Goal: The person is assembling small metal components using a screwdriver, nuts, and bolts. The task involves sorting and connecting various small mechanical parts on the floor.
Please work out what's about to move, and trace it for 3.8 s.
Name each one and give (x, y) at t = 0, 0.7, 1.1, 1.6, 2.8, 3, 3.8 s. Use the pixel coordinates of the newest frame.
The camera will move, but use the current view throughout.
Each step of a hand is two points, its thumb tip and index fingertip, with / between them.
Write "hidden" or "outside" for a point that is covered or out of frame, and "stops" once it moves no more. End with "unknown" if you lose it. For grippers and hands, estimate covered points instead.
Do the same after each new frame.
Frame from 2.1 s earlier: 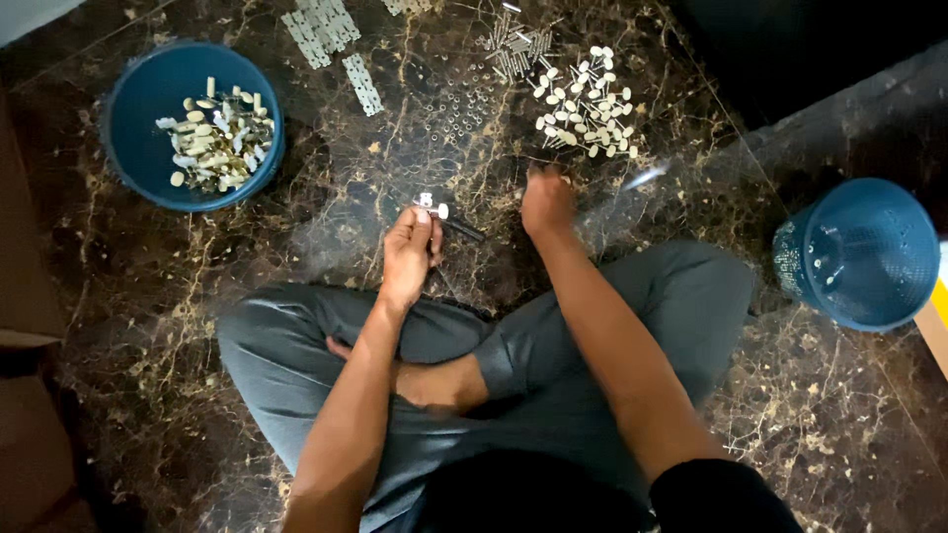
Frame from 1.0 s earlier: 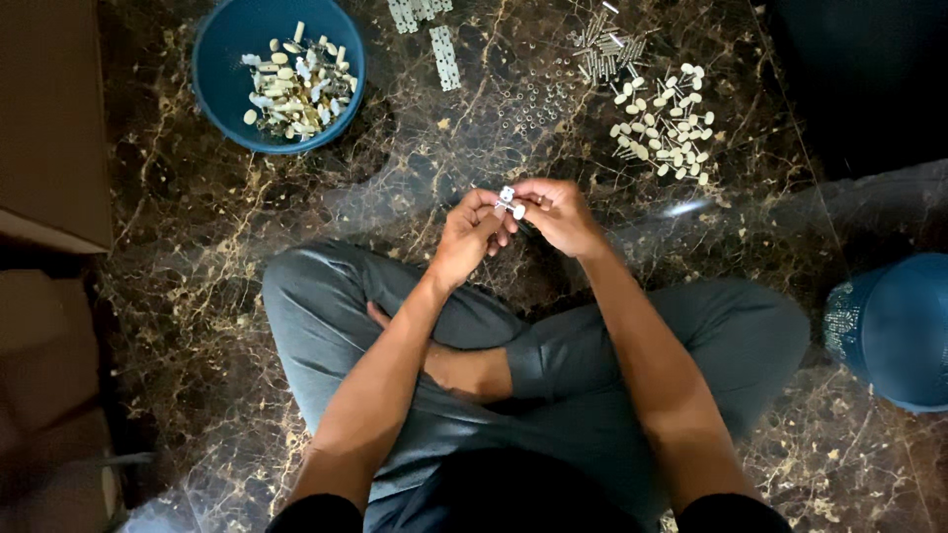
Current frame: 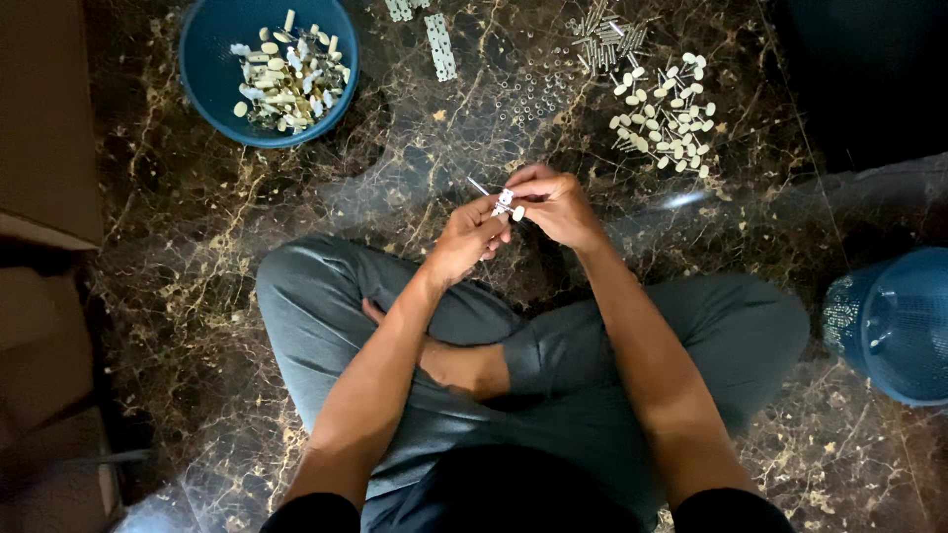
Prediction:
metal tuner mounting plate assembly: (504, 203) (494, 197) (493, 192) (490, 194) (480, 184) (475, 187) (473, 189)
small round metal gear: hidden hidden hidden (512, 144) (483, 171) (475, 176) (474, 181)
left hand: (506, 216)/(514, 201) (492, 208)/(502, 194) (489, 207)/(500, 194) (489, 209)/(499, 196) (481, 196)/(489, 182) (476, 198)/(478, 178) (475, 201)/(471, 177)
right hand: (503, 208)/(502, 197) (537, 152)/(519, 125) (533, 144)/(517, 124) (515, 143)/(508, 130) (488, 164)/(478, 161) (482, 175)/(473, 171) (481, 178)/(474, 175)

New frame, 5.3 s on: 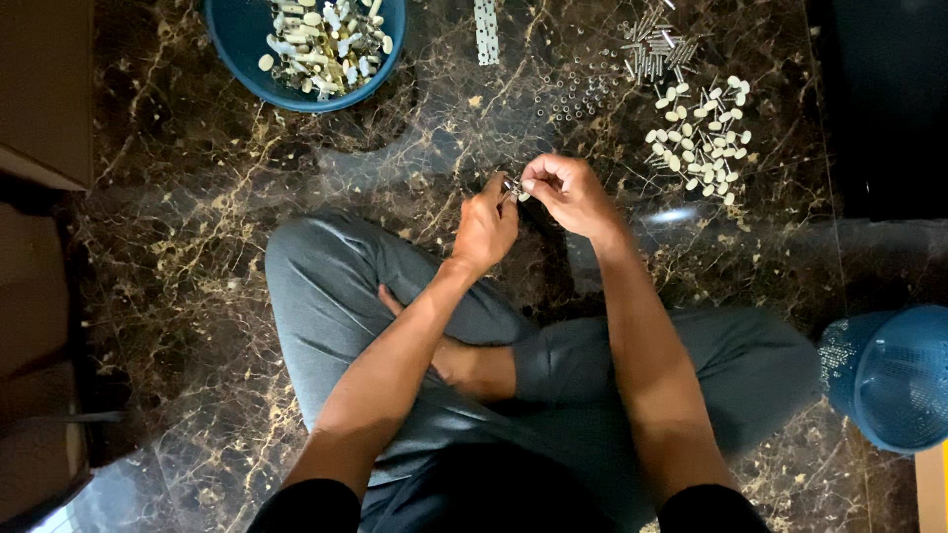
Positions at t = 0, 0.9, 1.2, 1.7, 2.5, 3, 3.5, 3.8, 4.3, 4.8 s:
metal tuner mounting plate assembly: (511, 190) (505, 184) (505, 186) (502, 177) (489, 170) (498, 174) stops
black-handled screwdriver: (532, 213) (532, 213) (532, 213) (532, 213) (563, 151) (543, 177) (545, 178) (545, 180) (546, 192) (545, 193)
small round metal gear: (518, 184) (508, 176) (507, 177) (504, 171) (491, 163) (499, 168) (502, 169) (502, 171) hidden hidden
left hand: (513, 201)/(508, 175) (505, 191)/(515, 179) (508, 193)/(521, 183) (503, 193)/(511, 177) (490, 180)/(486, 165) (496, 188)/(509, 178) (499, 188)/(510, 177) (498, 185)/(499, 170) (499, 196)/(487, 162) (494, 192)/(478, 160)
right hand: (526, 183)/(522, 184) (518, 176)/(511, 172) (517, 175)/(510, 171) (558, 152)/(550, 144) (567, 166)/(552, 145) (561, 195)/(531, 168) (556, 196)/(534, 176) (557, 199)/(534, 178) (553, 197)/(537, 178) (548, 194)/(543, 188)

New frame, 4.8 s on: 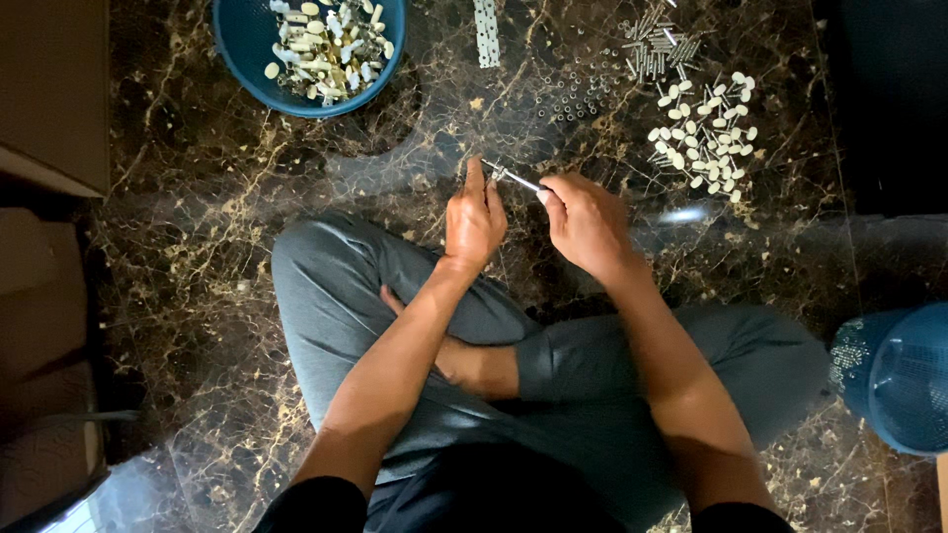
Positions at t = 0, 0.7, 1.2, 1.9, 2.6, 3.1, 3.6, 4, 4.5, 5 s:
right hand: (545, 193)/(540, 187) (550, 189)/(549, 185) (540, 201)/(547, 182) (542, 201)/(552, 188) (542, 194)/(541, 186) (546, 197)/(545, 189) (542, 206)/(548, 192) (544, 204)/(548, 194) (547, 201)/(544, 198) (541, 201)/(534, 207)

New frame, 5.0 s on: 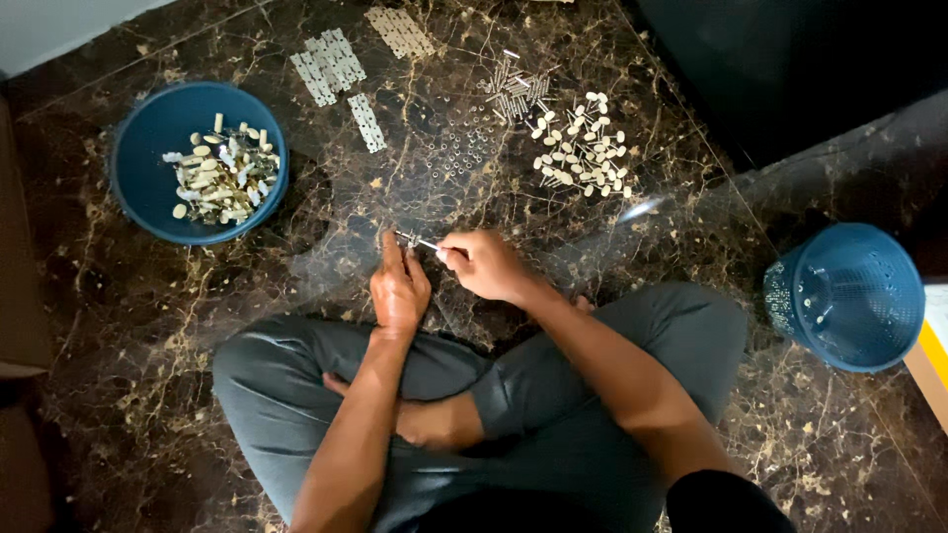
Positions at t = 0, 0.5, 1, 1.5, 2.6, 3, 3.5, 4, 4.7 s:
metal tuner mounting plate assembly: (412, 241) (413, 240) (385, 238) (394, 239) (419, 238) (419, 241) (417, 242) (409, 253) (413, 235)
black-handled screwdriver: (449, 252) (449, 249) (470, 244) stops
small round metal gear: hidden hidden (384, 233) (393, 234) (419, 234) (420, 239) hidden hidden (414, 230)
left hand: (410, 260)/(391, 238) (413, 258)/(393, 235) (389, 248)/(396, 232) (394, 246)/(392, 229) (421, 248)/(417, 228) (421, 247)/(417, 233) (417, 249)/(419, 245) (413, 252)/(414, 245) (414, 249)/(409, 227)
right hand: (442, 253)/(439, 261) (442, 251)/(438, 253) (462, 251)/(459, 236) (548, 187)/(544, 180) (646, 183)/(640, 171) (612, 183)/(609, 182) (620, 187)/(613, 185) (606, 184)/(617, 195) (603, 203)/(601, 197)

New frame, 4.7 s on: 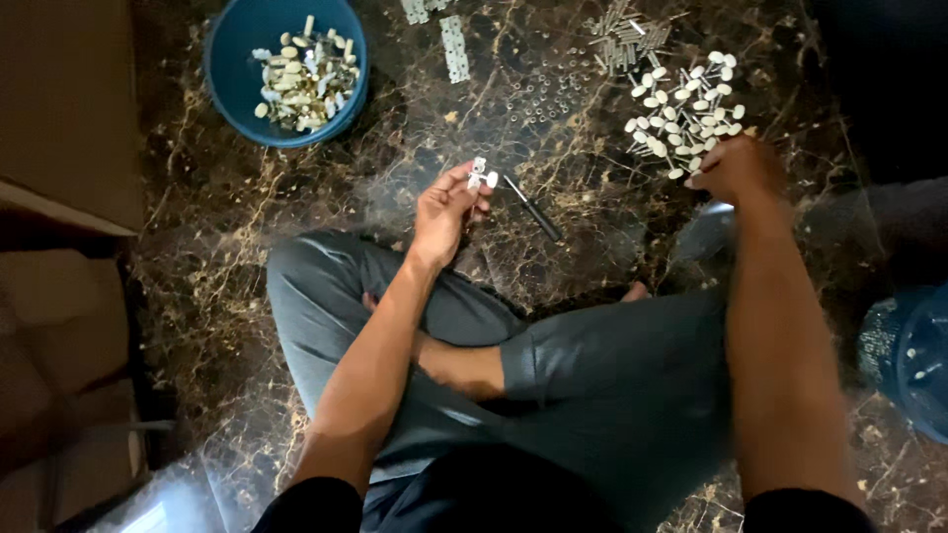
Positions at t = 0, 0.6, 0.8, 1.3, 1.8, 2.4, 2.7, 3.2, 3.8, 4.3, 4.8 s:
cream-headed tuning key: hidden hidden (681, 173) (706, 168) (721, 203) (714, 194) stops
left hand: (474, 190)/(474, 166) (481, 186)/(471, 162) (480, 183)/(474, 162) (480, 184)/(472, 162) (486, 186)/(489, 183) (473, 190)/(469, 193) (480, 188)/(476, 195) (484, 187)/(481, 193) (482, 183)/(485, 184) stops
right hand: (696, 183)/(695, 175) (694, 185)/(710, 187) (693, 177)/(693, 174) (708, 170)/(713, 167) (724, 213)/(733, 203) (763, 160)/(765, 161) (750, 152)/(750, 143) (786, 118)/(775, 109) (752, 100)/(740, 89) (728, 101)/(718, 101) (677, 122)/(691, 131)

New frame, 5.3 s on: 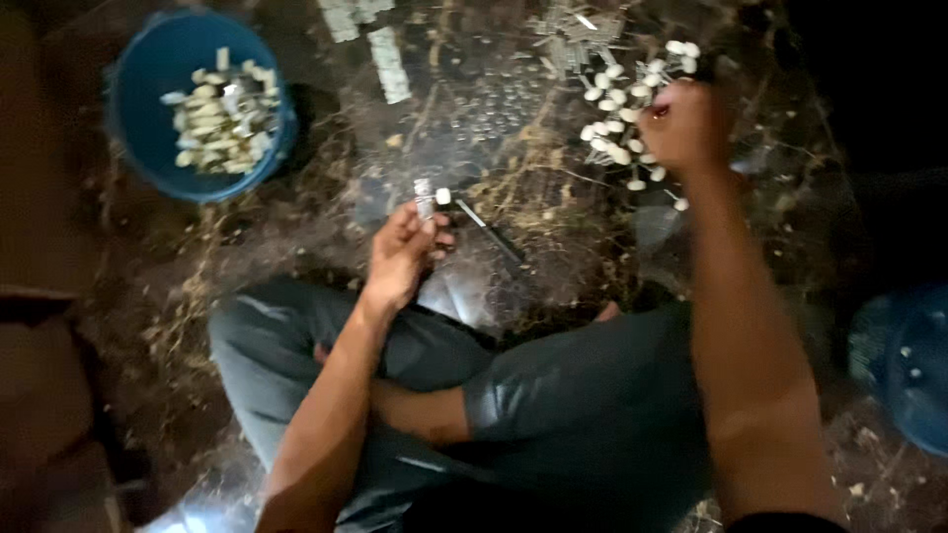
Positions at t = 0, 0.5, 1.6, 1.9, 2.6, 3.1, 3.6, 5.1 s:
cream-headed tuning key: (644, 116) (464, 219) (425, 240) (417, 237) (431, 237) (430, 232) (436, 230) (440, 220)
left hand: (433, 225)/(431, 209) (427, 223)/(426, 201) (406, 224)/(429, 212) (406, 223)/(428, 215) (408, 228)/(426, 217) (406, 224)/(425, 220) (414, 221)/(435, 219) (422, 226)/(431, 198)
right hand: (651, 111)/(651, 110) (474, 213)/(468, 197) (434, 232)/(415, 235) (431, 243)/(416, 233) (444, 236)/(437, 243) (431, 237)/(434, 226) (449, 224)/(448, 241) (498, 198)/(508, 188)

